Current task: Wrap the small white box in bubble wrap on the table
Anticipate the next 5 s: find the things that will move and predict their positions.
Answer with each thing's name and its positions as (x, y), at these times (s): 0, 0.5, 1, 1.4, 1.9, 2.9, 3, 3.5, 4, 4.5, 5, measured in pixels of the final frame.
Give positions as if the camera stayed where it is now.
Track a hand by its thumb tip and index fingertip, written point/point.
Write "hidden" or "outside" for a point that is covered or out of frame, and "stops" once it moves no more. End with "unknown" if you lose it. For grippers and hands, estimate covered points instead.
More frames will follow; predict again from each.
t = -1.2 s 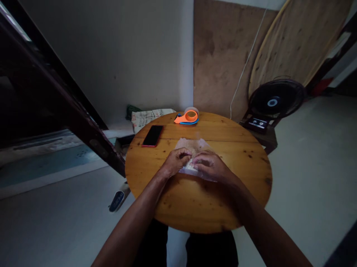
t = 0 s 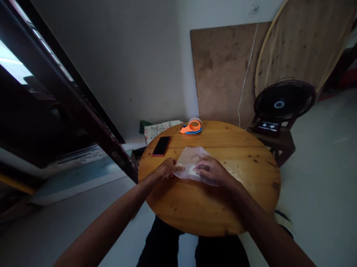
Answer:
bubble wrap sheet: (193, 163) (196, 163) (198, 164) (200, 163) (201, 164) (199, 164) (200, 163) (197, 163) (194, 164) stops
left hand: (185, 170)/(179, 165) (189, 165)/(184, 166) (193, 165)/(192, 168) (196, 172)/(196, 176) (196, 173)/(197, 173) (196, 175)/(198, 173) (196, 175)/(199, 173) (197, 176)/(201, 174) (196, 175)/(199, 173) (191, 175)/(196, 175) (191, 174)/(192, 171)
right hand: (197, 170)/(196, 170) (196, 171)/(193, 170) (198, 171)/(195, 169) (199, 171)/(196, 163) (206, 169)/(203, 164) (211, 170)/(212, 165) (211, 170)/(213, 162) (203, 167)/(206, 158) (199, 169)/(202, 161) (200, 173)/(200, 162) (197, 174)/(195, 158)

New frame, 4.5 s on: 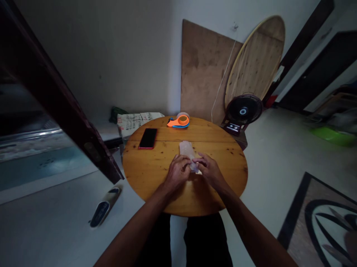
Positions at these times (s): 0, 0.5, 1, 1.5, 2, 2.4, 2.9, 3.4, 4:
bubble wrap sheet: (190, 156) (188, 156) (189, 156) (188, 155) (189, 156) (188, 154) (188, 153) (189, 153) (191, 164)
left hand: (188, 166)/(193, 165) (188, 165)/(190, 162) (189, 163)/(190, 164) (189, 164)/(190, 165) (190, 163)/(191, 165) (189, 164)/(192, 161) (189, 165)/(192, 161) (188, 164)/(187, 158) (186, 164)/(186, 159)
right hand: (197, 163)/(195, 154) (193, 165)/(191, 151) (196, 164)/(190, 150) (195, 158)/(187, 154) (194, 151)/(193, 150) (187, 149)/(188, 150) (187, 148)/(187, 148) (190, 151)/(190, 150) (196, 164)/(190, 162)

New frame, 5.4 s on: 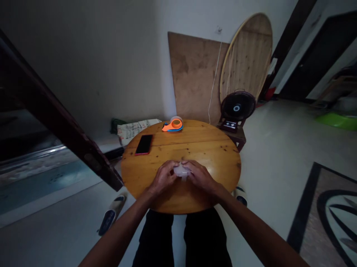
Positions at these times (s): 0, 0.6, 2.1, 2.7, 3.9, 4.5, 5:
small white box: (181, 171) (181, 168) (182, 164) stops
bubble wrap sheet: (181, 171) (181, 164) stops
left hand: (176, 173)/(180, 167) (180, 158)/(181, 158) (180, 158)/(180, 160) stops
right hand: (189, 172)/(181, 167) (183, 160)/(182, 160) (182, 160)/(179, 161) (182, 160)/(178, 157) (181, 164)/(178, 159) (180, 164)/(180, 163) (184, 163)/(185, 160)

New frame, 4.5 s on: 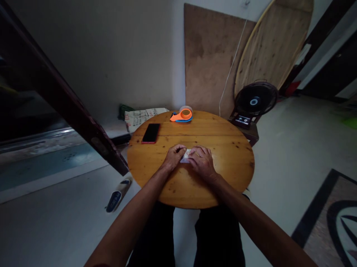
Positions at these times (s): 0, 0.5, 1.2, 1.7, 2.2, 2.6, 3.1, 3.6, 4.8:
left hand: (187, 149)/(186, 151) (187, 150)/(186, 151) (187, 150)/(185, 145) (188, 150)/(184, 142) (189, 150)/(187, 145) (189, 150)/(189, 145) (189, 150)/(188, 145) stops
right hand: (188, 158)/(188, 157) (192, 157)/(194, 154) (197, 151)/(196, 144) (196, 150)/(193, 144) (195, 151)/(193, 143) (194, 152)/(190, 144) (197, 149)/(194, 143) (192, 147)/(188, 148) (191, 158)/(187, 155)

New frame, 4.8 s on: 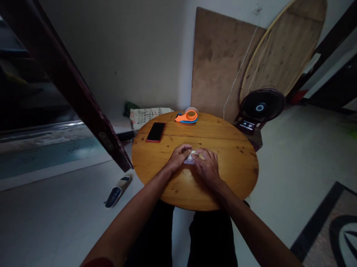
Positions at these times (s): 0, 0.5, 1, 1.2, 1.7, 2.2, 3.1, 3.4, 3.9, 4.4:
left hand: (193, 151)/(191, 148) (193, 152)/(190, 144) (192, 152)/(190, 144) (192, 153)/(190, 144) (193, 153)/(190, 145) (190, 153)/(189, 144) (189, 153)/(188, 144) (188, 152)/(188, 143) (182, 148)/(181, 143) (184, 148)/(182, 144)
right hand: (195, 159)/(191, 156) (193, 160)/(193, 153) (193, 160)/(192, 154) (192, 160)/(191, 156) (193, 160)/(192, 156) (193, 160)/(192, 154) (194, 160)/(192, 155) (197, 158)/(196, 154) (211, 151)/(207, 149) unknown

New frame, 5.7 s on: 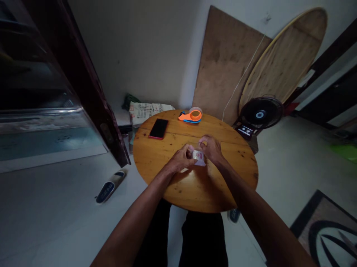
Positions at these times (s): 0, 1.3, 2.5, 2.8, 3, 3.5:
left hand: (196, 161)/(194, 153) (199, 153)/(194, 153) (198, 155)/(194, 152) stops
right hand: (201, 144)/(198, 143) (201, 159)/(197, 156) (199, 161)/(198, 152) (204, 159)/(206, 150) (207, 158)/(209, 149) (202, 162)/(197, 153)

